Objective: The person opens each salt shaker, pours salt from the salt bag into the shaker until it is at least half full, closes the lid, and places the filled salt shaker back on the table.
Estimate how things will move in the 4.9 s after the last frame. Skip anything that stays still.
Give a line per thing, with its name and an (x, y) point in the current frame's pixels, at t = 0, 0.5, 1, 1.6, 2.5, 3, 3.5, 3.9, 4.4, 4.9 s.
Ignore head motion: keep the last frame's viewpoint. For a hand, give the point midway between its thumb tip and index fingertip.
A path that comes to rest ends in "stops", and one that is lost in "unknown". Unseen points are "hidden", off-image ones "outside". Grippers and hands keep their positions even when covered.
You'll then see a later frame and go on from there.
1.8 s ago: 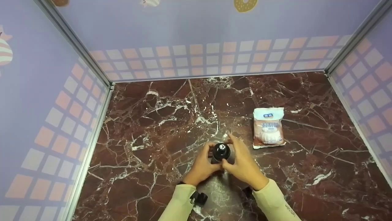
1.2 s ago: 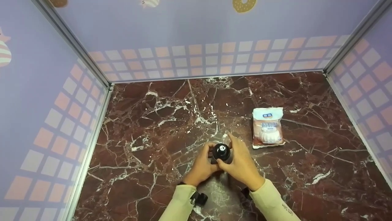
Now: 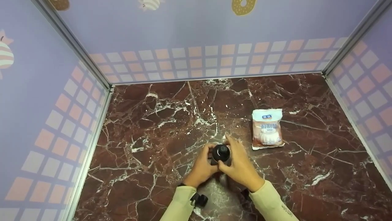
black salt shaker lid: (221, 153) (221, 153) (221, 153) (223, 150) (263, 165) stops
right hand: (220, 146) (219, 145) (221, 145) (223, 145) (260, 161) stops

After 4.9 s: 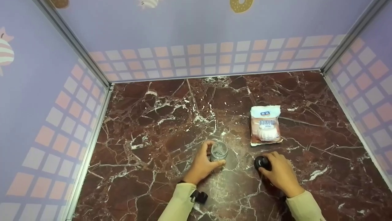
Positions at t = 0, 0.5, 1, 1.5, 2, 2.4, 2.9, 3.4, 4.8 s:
white and orange salt bag: (266, 125) (266, 125) (266, 125) (266, 125) (266, 125) (266, 126) (268, 129) (269, 130) (260, 145)
left hand: (218, 150) (218, 148) (219, 147) (218, 147) (218, 147) (219, 147) (219, 147) (219, 147) (216, 139)
right hand: (259, 159) (259, 159) (259, 159) (269, 140) (279, 120) (272, 120) (275, 119) (279, 115) (274, 134)

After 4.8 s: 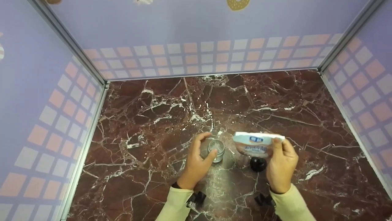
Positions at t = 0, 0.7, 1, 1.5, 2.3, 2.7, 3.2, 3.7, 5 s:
white and orange salt bag: (256, 145) (246, 154) (244, 154) (241, 159) (245, 161) (247, 157) (248, 154) (247, 151) (243, 148)
left hand: (212, 139) (227, 145) (222, 145) (236, 147) (239, 148) (208, 143) (214, 147) stops
right hand: (270, 134) (257, 144) (255, 144) (245, 149) (238, 160) (245, 158) (246, 154) (246, 152) (244, 148)

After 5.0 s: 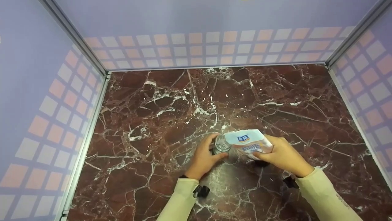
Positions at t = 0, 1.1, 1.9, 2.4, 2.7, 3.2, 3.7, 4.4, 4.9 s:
white and orange salt bag: (249, 144) (249, 142) (247, 139) (246, 138) (246, 138) (245, 137) stops

